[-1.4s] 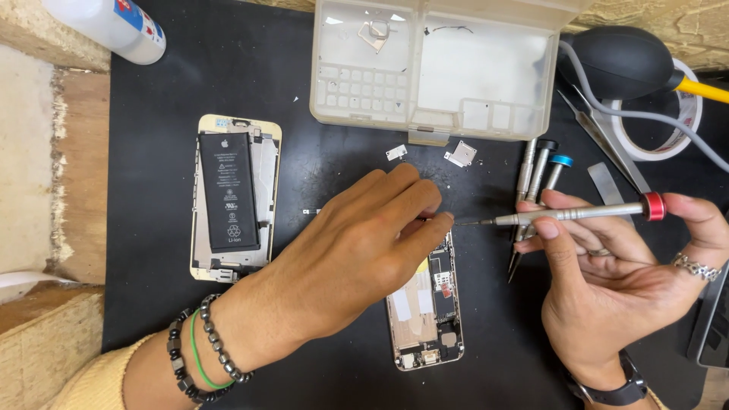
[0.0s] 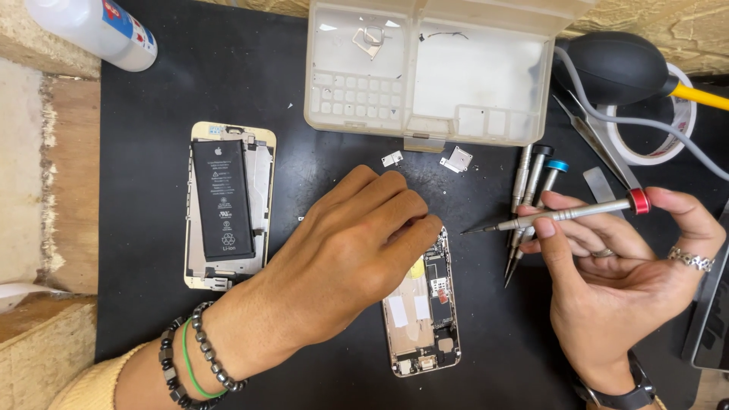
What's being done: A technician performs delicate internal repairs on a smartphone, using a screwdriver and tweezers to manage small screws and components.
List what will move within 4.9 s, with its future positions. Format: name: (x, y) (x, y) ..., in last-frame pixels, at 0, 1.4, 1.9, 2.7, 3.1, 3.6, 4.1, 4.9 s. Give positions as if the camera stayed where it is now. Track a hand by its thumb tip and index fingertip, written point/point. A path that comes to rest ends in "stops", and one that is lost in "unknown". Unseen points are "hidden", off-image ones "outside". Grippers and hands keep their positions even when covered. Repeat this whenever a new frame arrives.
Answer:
silver screwdriver with red cap: (564, 215) (570, 237) (567, 243) (564, 248) (565, 247) (570, 226) (570, 232) (556, 233)
left hand: (396, 204)/(408, 242) (408, 202)/(408, 241) (391, 190)/(406, 223) (381, 189)/(406, 202) (399, 200)/(406, 203) (390, 189)/(401, 198) (383, 198)/(410, 208) (366, 209)/(395, 235)
right hand: (544, 215)/(640, 199) (532, 223)/(664, 227) (532, 224)/(663, 239) (526, 236)/(580, 241) (530, 231)/(553, 253) (535, 212)/(564, 227) (531, 215)/(673, 223) (510, 223)/(635, 223)

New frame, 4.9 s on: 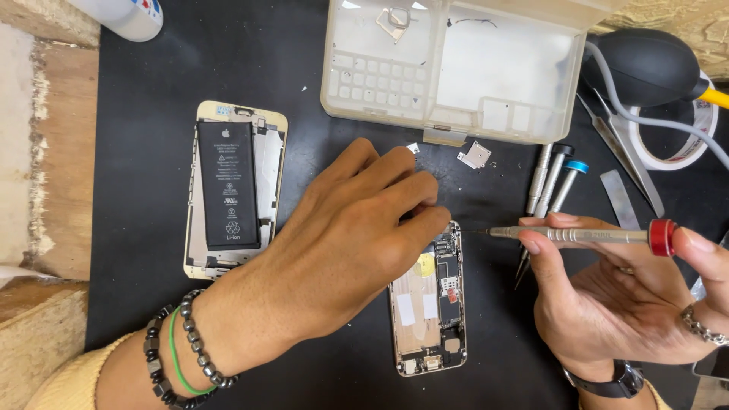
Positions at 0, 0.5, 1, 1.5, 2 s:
left hand: (380, 202)/(412, 230) (383, 205)/(408, 237) (383, 206)/(406, 240) (391, 207)/(410, 242) (413, 208)/(419, 250)
right hand: (528, 222)/(666, 228) (521, 225)/(587, 243) (517, 218)/(603, 227) (519, 216)/(647, 223) (515, 219)/(633, 224)

